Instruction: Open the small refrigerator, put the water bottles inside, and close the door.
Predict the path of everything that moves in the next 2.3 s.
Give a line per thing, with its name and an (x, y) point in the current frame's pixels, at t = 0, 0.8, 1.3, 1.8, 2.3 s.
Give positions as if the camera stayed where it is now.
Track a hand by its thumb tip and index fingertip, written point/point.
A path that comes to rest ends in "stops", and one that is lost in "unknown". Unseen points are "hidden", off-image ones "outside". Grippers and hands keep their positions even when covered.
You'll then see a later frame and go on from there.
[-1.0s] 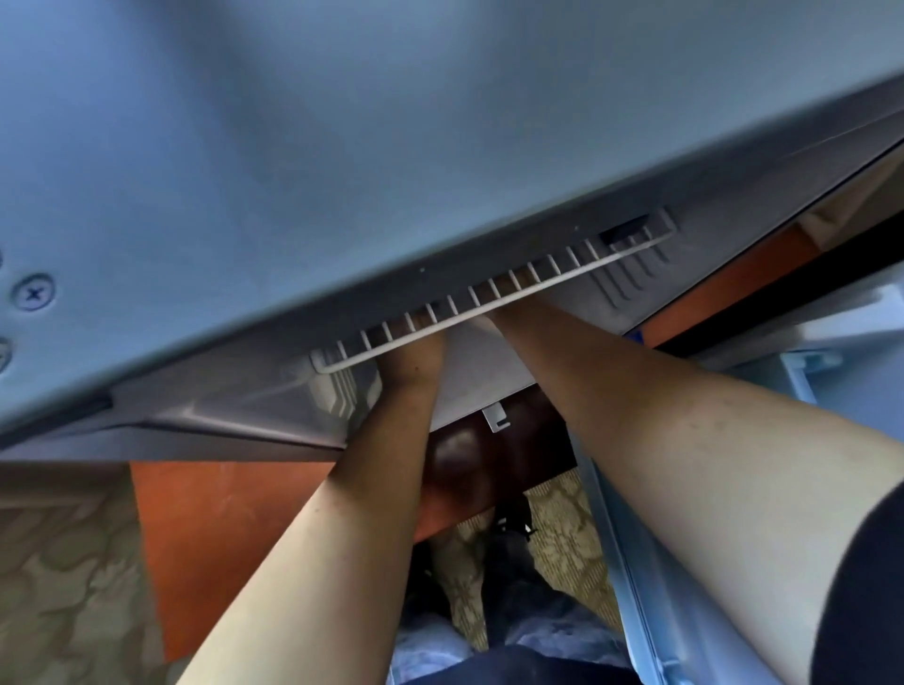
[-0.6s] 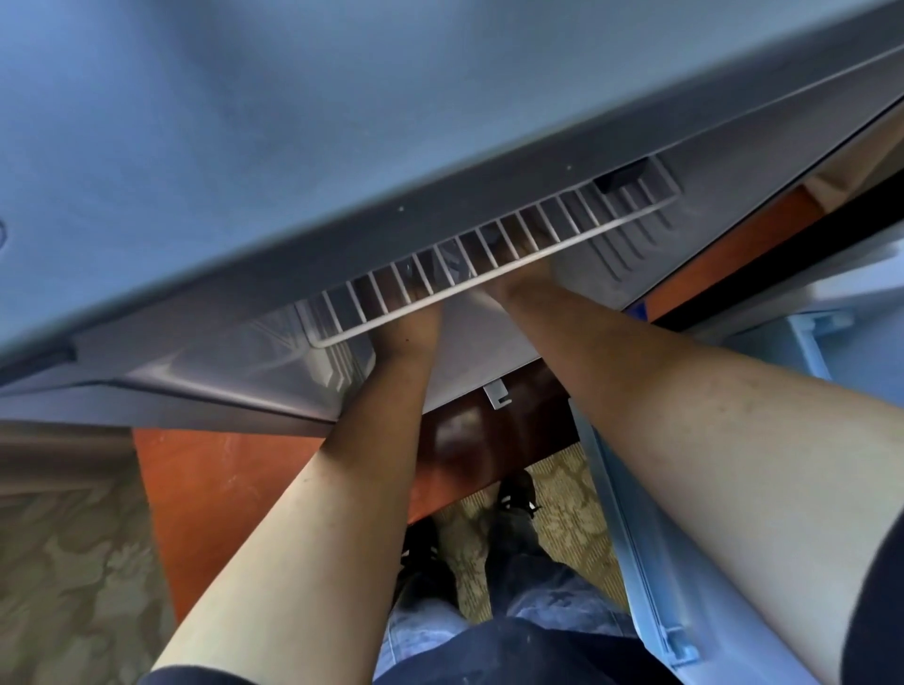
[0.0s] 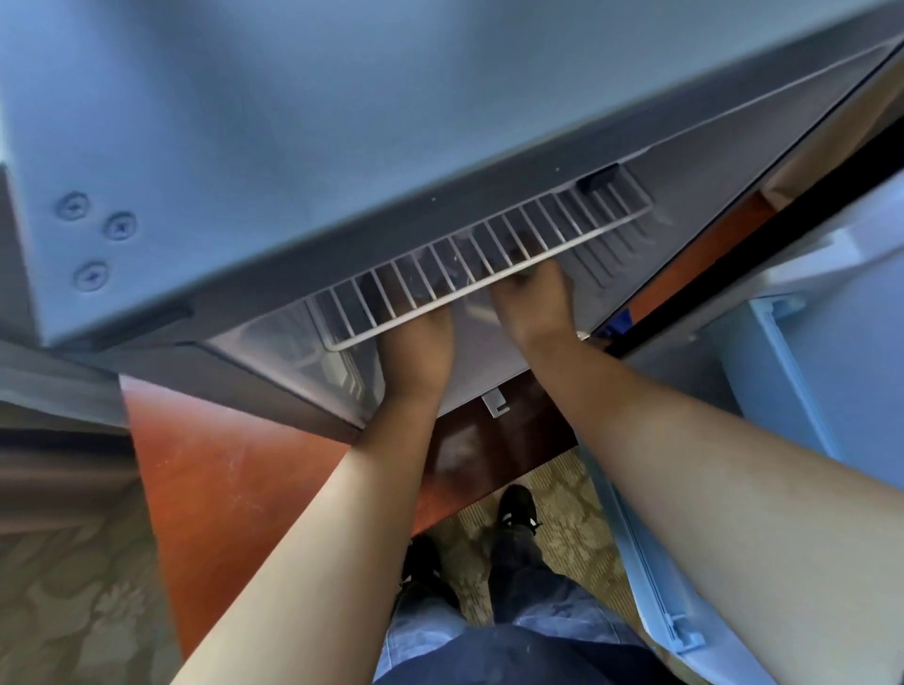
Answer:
mini fridge door: (784, 424) (784, 424) (726, 443) (553, 392) (512, 327)
left hand: (435, 280)/(396, 255) outside unknown

